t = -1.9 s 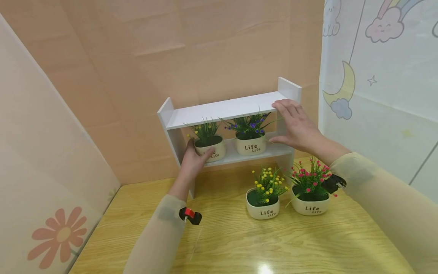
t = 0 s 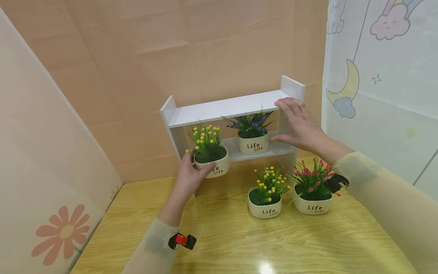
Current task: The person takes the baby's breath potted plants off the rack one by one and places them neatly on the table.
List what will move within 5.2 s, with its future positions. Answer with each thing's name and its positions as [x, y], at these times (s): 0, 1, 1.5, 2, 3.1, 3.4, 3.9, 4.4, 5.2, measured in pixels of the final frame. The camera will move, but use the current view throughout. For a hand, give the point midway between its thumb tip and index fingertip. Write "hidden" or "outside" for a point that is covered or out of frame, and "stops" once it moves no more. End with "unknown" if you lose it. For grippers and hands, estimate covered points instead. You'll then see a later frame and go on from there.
yellow baby's breath potted plant: [211, 156] [219, 179] [224, 192] [226, 199] [229, 202] stops
left hand: [207, 156] [218, 181] [223, 192] [227, 200] [231, 204] [231, 204] [222, 202] [215, 189] [226, 156]

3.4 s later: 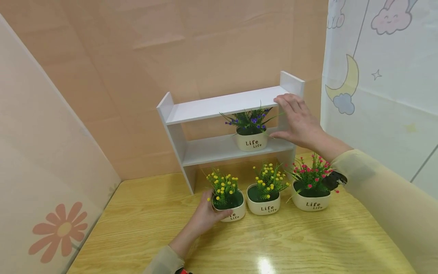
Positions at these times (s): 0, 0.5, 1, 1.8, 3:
left hand: [230, 201] [221, 199] [214, 186] [224, 153] [243, 132]

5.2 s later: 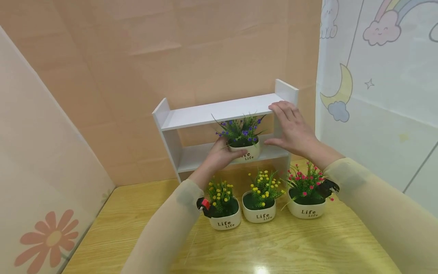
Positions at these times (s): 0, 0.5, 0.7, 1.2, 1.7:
purple baby's breath potted plant: [243, 142] [240, 147] [239, 149] [234, 154] [218, 156]
left hand: [247, 137] [246, 151] [246, 156] [240, 161] [224, 161]

